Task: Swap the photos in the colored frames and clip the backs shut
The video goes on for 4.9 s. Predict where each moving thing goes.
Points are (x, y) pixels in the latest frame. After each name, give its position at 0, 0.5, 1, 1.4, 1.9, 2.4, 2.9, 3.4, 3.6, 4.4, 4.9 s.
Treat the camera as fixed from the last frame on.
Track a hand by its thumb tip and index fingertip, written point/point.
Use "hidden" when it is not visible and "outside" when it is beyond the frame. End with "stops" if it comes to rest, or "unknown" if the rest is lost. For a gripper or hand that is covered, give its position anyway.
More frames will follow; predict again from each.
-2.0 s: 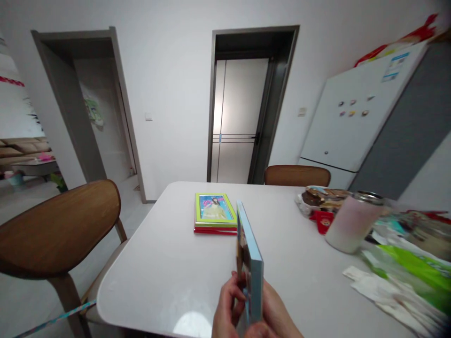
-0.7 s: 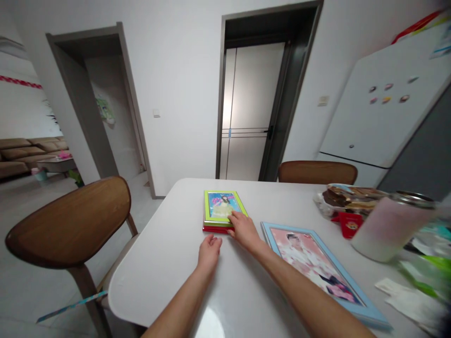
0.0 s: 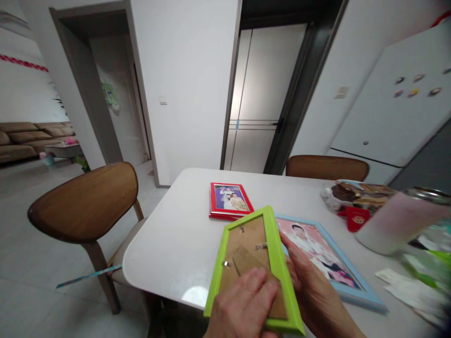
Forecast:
lime green picture frame: (252, 270) (242, 274) (237, 271) (234, 271) (233, 269) (236, 270) (237, 271) (234, 267) (233, 268) (238, 268) (231, 273)
brown backing board of the green frame: (250, 265) (240, 271) (234, 270) (234, 270) (234, 270) (234, 270) (234, 270) (232, 267) (232, 265) (170, 255) (163, 254)
left hand: (271, 328)/(277, 284) (227, 285)/(227, 256) (208, 274)/(209, 247) (206, 273)/(208, 246) (204, 273)/(207, 247) (205, 273)/(208, 247) (205, 273)/(208, 246) (206, 272)/(206, 246) (211, 267)/(206, 245) (157, 247)/(157, 243) (227, 285)/(225, 255)
right hand: (285, 246)/(273, 229) (262, 269)/(260, 247) (254, 257)/(247, 254) (213, 259)/(212, 266) (240, 303)/(230, 299) (224, 236)/(222, 236) (224, 237)/(218, 236) (239, 286)/(236, 262) (243, 277)/(236, 257) (263, 261)/(261, 238) (253, 266)/(255, 236)

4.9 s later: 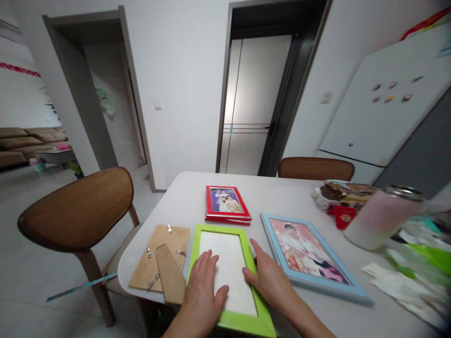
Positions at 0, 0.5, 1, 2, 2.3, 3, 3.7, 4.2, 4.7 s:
lime green picture frame: (227, 274) (239, 271) (240, 271) (232, 266) stops
brown backing board of the green frame: (163, 260) (163, 260) (163, 260) (163, 260) (163, 260) (163, 260) (163, 260) (161, 263) (235, 263)
photo of a woman in a yellow dress: (227, 270) (233, 258) (195, 261) (213, 238) (247, 266) (240, 262) (233, 263) (235, 263) hidden
left hand: (223, 287)/(221, 257) (252, 300)/(252, 261) (172, 279)/(170, 257) (206, 258)/(207, 241) (218, 271)/(210, 249) (222, 303)/(230, 279) (180, 302)/(189, 266) (150, 294)/(153, 269) (233, 299)/(230, 269)
right hand: (249, 267)/(251, 237) (253, 249)/(256, 227) (261, 257)/(259, 244) (227, 241)/(224, 234) (258, 252)/(250, 235) (250, 247)/(244, 234) (235, 253)/(234, 242) (171, 295)/(167, 261) (261, 290)/(247, 270)

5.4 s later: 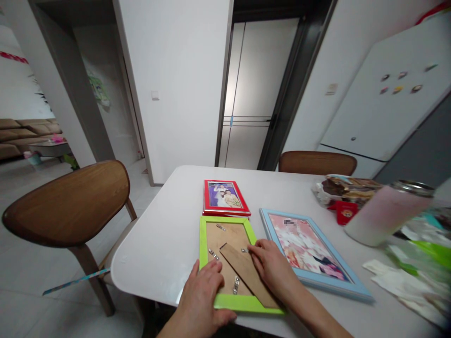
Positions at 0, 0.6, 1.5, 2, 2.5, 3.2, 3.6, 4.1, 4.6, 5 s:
lime green picture frame: (234, 263) (232, 262) (229, 264) (228, 265) (230, 265) (275, 246) (318, 237) (304, 242) (308, 247) (308, 247)
photo of a woman in a yellow dress: hidden hidden hidden hidden hidden hidden (313, 233) (303, 239) (308, 243) (308, 243)
red picture frame: (225, 196) (225, 196) (225, 196) (225, 196) (225, 196) (225, 196) (225, 196) (225, 196) (223, 203) (219, 237)
purple wedding photo: (225, 195) (225, 195) (225, 195) (225, 195) (225, 195) (225, 195) (225, 195) (225, 195) (222, 201) (224, 234)
left hand: (233, 324)/(226, 288) (227, 319)/(224, 291) (225, 313)/(222, 294) (224, 322)/(219, 296) (231, 328)/(223, 293) (269, 281)/(237, 241) (294, 267)/(283, 238) (260, 255)/(251, 233) (211, 227)/(209, 224) (221, 255)/(213, 233)
right hand: (252, 251)/(246, 252) (252, 254)/(246, 254) (216, 255)/(211, 258) (219, 238)/(217, 238) (222, 219)/(223, 224) (264, 250)/(251, 248) (336, 236)/(333, 226) (306, 228)/(299, 217) (221, 222)/(218, 218) (231, 249)/(228, 225)

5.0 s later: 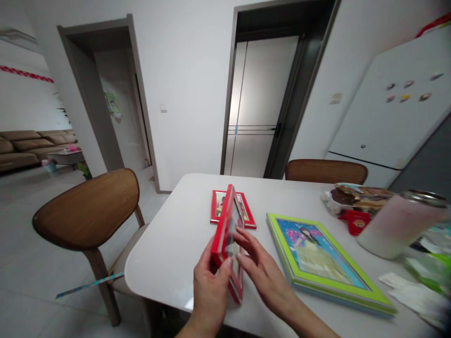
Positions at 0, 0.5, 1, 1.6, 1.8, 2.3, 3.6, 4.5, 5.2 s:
red picture frame: (228, 242) (241, 280) (240, 277) (236, 276) (236, 276) (238, 278) (244, 280) (246, 276) (247, 273)
brown backing board of the red frame: hidden (241, 277) (236, 274) (236, 274) (236, 274) (236, 274) (190, 262) (165, 261) (165, 261)
purple wedding photo: (233, 239) hidden hidden hidden hidden hidden (241, 275) (244, 271) (203, 256)
left hand: (231, 259)/(223, 239) (254, 323)/(255, 287) (213, 292)/(214, 260) (209, 288)/(212, 257) (210, 288)/(212, 258) (210, 287)/(211, 258) (176, 255)/(176, 245) (229, 297)/(226, 266) (188, 273)/(178, 246)
right hand: (241, 254)/(237, 231) (263, 274)/(263, 252) (258, 265)/(251, 263) (217, 257)/(217, 262) (219, 249)/(219, 253) (232, 258)/(224, 252) (260, 270)/(258, 257) (268, 266)/(268, 243) (269, 265)/(267, 242)

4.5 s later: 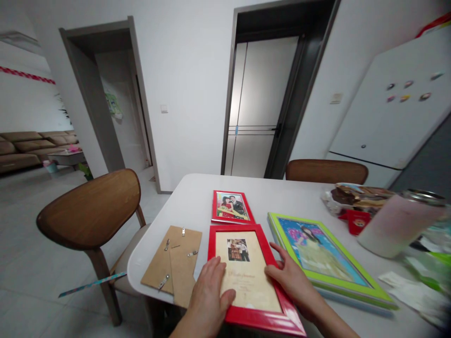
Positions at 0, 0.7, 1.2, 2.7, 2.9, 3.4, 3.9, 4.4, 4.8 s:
brown backing board of the red frame: (175, 262) (175, 262) (175, 262) (175, 262) (175, 262) (175, 262) (178, 260) (225, 265) (248, 268)
purple wedding photo: (245, 269) (204, 254) (207, 264) (252, 268) (249, 267) (247, 269) (247, 270) (247, 270) hidden
left hand: (231, 294)/(227, 264) (190, 271)/(180, 244) (179, 284)/(179, 261) (231, 305)/(230, 268) (233, 308)/(236, 278) (237, 313)/(242, 288) (154, 297)/(163, 267) (211, 300)/(209, 269) (244, 306)/(242, 280)
right hand: (268, 264)/(269, 241) (270, 263)/(267, 241) (270, 270)/(264, 257) (261, 254)/(252, 238) (260, 252)/(249, 240) (257, 252)/(259, 251) (180, 299)/(184, 265) (244, 295)/(232, 270) (273, 303)/(261, 280)

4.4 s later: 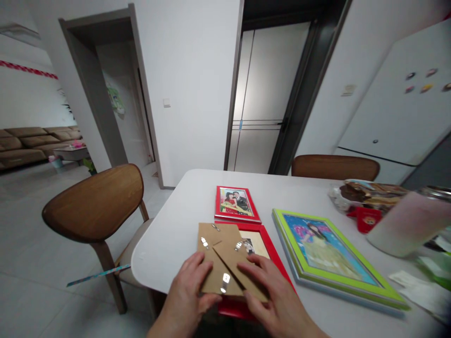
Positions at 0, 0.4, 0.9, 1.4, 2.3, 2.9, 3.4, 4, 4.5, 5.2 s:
red picture frame: (252, 269) (252, 269) (252, 264) (246, 263) (245, 265) (246, 265) (262, 251) (345, 237) (335, 244) (337, 247)
brown backing board of the red frame: (229, 261) (252, 264) (246, 263) (246, 263) (246, 263) (246, 263) (258, 249) hidden hidden hidden
purple wedding photo: (258, 248) hidden hidden hidden hidden hidden hidden (342, 234) (332, 240) (336, 244)
red frame with photo of a couple in red dress and suit: (236, 203) (236, 203) (236, 203) (236, 203) (236, 203) (236, 203) (236, 203) (236, 203) (236, 203) (236, 266)
left hand: (214, 295)/(212, 264) (247, 301)/(245, 276) (251, 328)/(244, 294) (243, 319)/(238, 295) (242, 322)/(237, 295) (245, 324)/(238, 286) (255, 299)/(238, 290) (316, 254)/(298, 222) (279, 236)/(274, 219) (246, 319)/(244, 292)
right hand: (247, 291)/(236, 266) (277, 299)/(265, 276) (267, 259)/(259, 256) (260, 280)/(245, 270) (227, 258)/(223, 257) (237, 225)/(239, 229) unknown

